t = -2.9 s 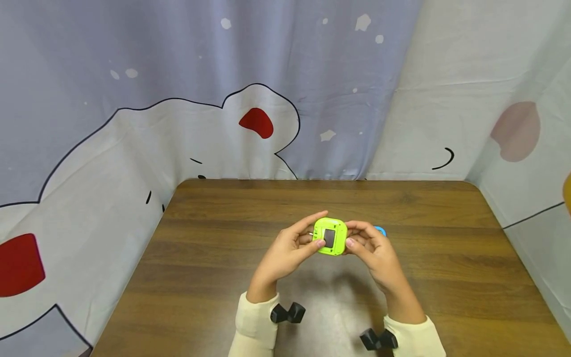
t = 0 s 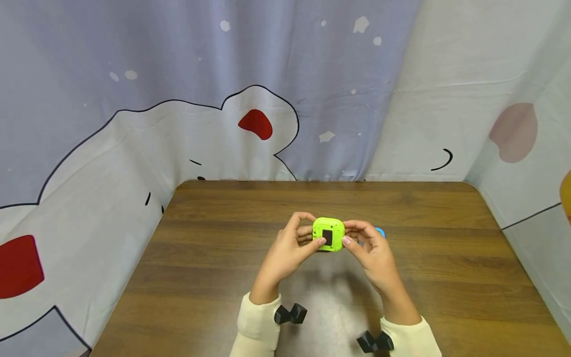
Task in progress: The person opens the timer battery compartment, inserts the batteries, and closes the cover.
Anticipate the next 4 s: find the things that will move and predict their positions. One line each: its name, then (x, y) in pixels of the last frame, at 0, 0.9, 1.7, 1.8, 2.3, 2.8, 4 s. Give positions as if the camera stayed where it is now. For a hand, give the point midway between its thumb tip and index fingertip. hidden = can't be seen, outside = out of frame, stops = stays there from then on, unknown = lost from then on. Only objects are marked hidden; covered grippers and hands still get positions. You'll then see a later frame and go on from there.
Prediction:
right hand: (340, 232) (336, 232) (331, 236) (333, 234) (333, 228) (331, 232) (326, 232)

